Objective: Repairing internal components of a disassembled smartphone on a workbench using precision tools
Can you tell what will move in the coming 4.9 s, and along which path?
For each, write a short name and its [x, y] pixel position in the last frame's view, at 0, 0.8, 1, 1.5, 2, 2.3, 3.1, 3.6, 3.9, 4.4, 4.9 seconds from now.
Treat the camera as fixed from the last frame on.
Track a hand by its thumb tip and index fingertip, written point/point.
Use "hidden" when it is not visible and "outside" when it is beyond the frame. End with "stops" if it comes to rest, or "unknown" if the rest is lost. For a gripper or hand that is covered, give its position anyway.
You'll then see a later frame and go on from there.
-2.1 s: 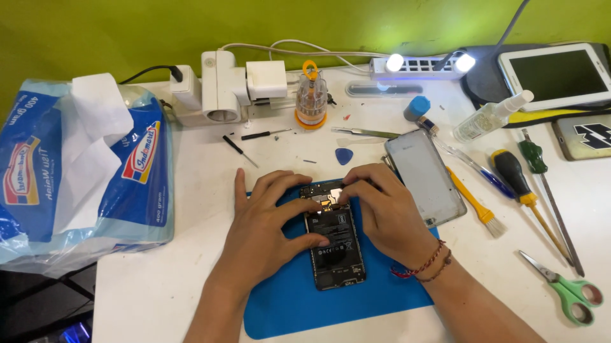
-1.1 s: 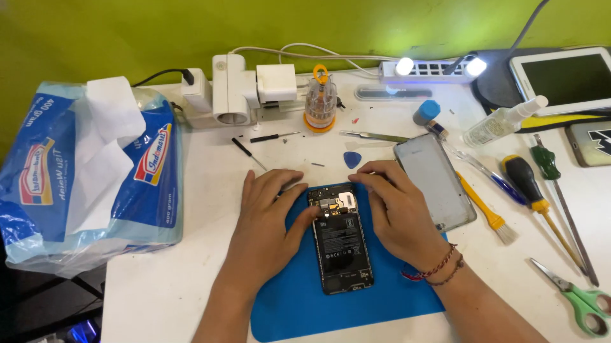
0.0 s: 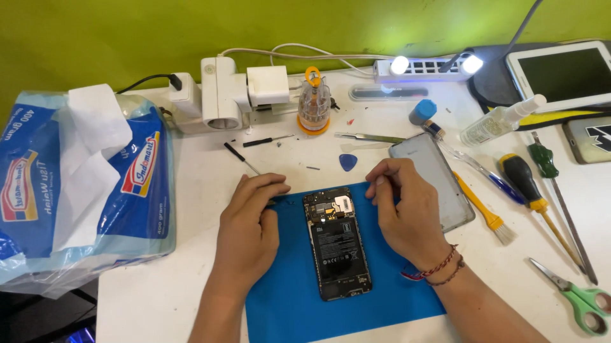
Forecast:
left hand: [263, 206]/[287, 186] [281, 203]/[295, 189] [286, 202]/[297, 191] [298, 207]/[304, 192] [304, 210]/[308, 193] [306, 211]/[308, 193] [307, 213]/[307, 194] [298, 205]/[302, 194] [335, 213]/[335, 200] [329, 194]/[332, 191] [324, 189]/[328, 199]
right hand: [383, 178]/[373, 175] [353, 196]/[346, 188] [352, 196]/[346, 188] [351, 200]/[353, 180] [351, 201]/[351, 183] [351, 201]/[352, 182] [355, 195]/[357, 183] [368, 183]/[369, 169] [373, 178]/[374, 163] stops

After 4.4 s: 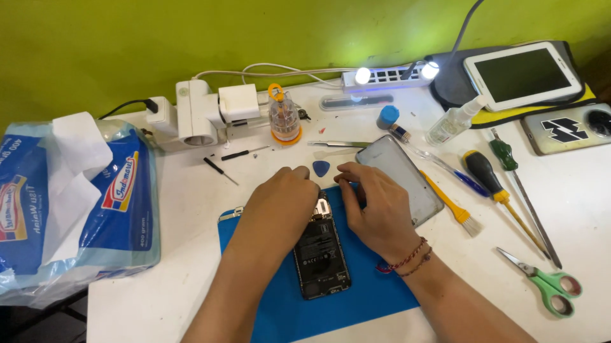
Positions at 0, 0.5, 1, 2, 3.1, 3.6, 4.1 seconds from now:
left hand: [303, 200]/[306, 197] [297, 195]/[300, 204] [304, 197]/[306, 207] [307, 203]/[319, 187] [286, 203]/[315, 190] [286, 207]/[313, 190] [274, 182]/[297, 200]
right hand: [344, 178]/[338, 168] [340, 180]/[338, 171] [340, 182]/[338, 171] [323, 194]/[320, 191] [324, 201]/[332, 207] [327, 202]/[331, 206] [327, 200]/[329, 203]

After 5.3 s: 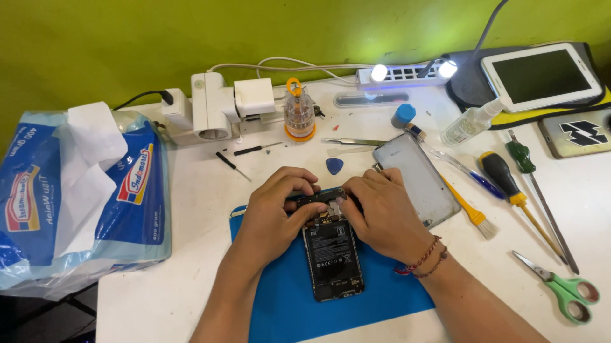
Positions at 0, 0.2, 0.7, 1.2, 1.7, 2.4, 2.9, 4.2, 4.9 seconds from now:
left hand: [324, 204]/[312, 198] [323, 204]/[311, 195] [324, 201]/[316, 191] [322, 198]/[317, 185] [323, 198]/[316, 186] [300, 181]/[315, 182] [308, 195]/[316, 184] [352, 256]/[362, 187] [351, 245]/[347, 240]
right hand: [342, 195]/[345, 198] [343, 195]/[346, 198] [344, 193]/[347, 200] [344, 192]/[347, 198] [344, 192]/[347, 198] [346, 190]/[345, 193] [337, 205]/[330, 194] [336, 217]/[345, 200] [338, 209]/[341, 191]

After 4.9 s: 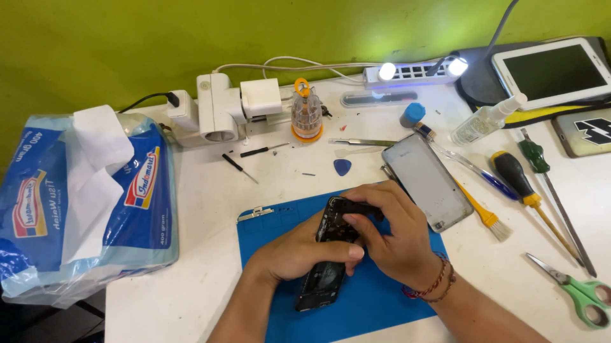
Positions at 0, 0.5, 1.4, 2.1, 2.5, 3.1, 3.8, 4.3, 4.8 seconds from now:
opened black smartphone: [329, 253] [332, 252] [327, 268] [360, 260] [362, 257] [363, 258] stops
silver precision screwdriver: [390, 175] [390, 175] [390, 175] [390, 175] [390, 175] [390, 175] [394, 190] [347, 207] [341, 207]
left hand: [363, 251]/[358, 245] [359, 248]/[358, 252] [321, 202]/[319, 214] [332, 215]/[335, 209] [336, 214]/[337, 207] [330, 205]/[327, 201] [252, 167]/[259, 168] [272, 170]/[278, 173] [292, 189]/[305, 186]
right hand: [348, 213]/[351, 195] [352, 213]/[355, 198] [365, 185]/[355, 182] [359, 197]/[348, 195] [356, 202]/[348, 200] [426, 159]/[420, 160] [401, 176]/[396, 179] [341, 208]/[346, 203] [338, 206]/[342, 203]

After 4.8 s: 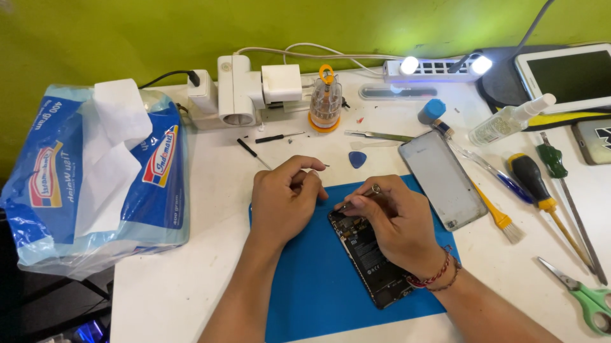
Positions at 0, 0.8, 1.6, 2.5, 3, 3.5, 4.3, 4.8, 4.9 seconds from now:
silver precision screwdriver: [363, 196] [348, 204] [339, 206] [346, 201] [348, 200] [343, 206] [346, 201] stops
right hand: [357, 196]/[361, 194] [338, 203]/[333, 200] [332, 205]/[324, 192] [346, 203]/[344, 183] [349, 204]/[352, 186] [339, 204]/[342, 190] [346, 205]/[344, 185] [351, 203]/[352, 185] [352, 201]/[351, 185]

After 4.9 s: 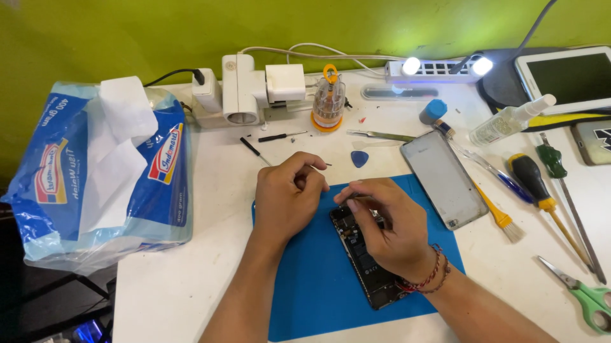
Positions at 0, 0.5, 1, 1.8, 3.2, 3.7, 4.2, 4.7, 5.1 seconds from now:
silver precision screwdriver: [351, 198] [345, 203] [354, 196] [347, 199] [375, 178] stops
left hand: [312, 174]/[325, 170] [315, 175]/[328, 171] [315, 175]/[328, 173] [316, 176]/[329, 174] [332, 194]/[341, 173] [324, 190]/[324, 186] [299, 194]/[309, 190] [250, 172]/[269, 155] [316, 205]/[318, 193]
right hand: [355, 200]/[355, 183] [341, 203]/[339, 186] [356, 197]/[358, 177] [345, 200]/[341, 181] [381, 178]/[402, 173] [391, 169]/[409, 160] [389, 167]/[408, 159] [388, 169]/[405, 160] [387, 169]/[403, 160]

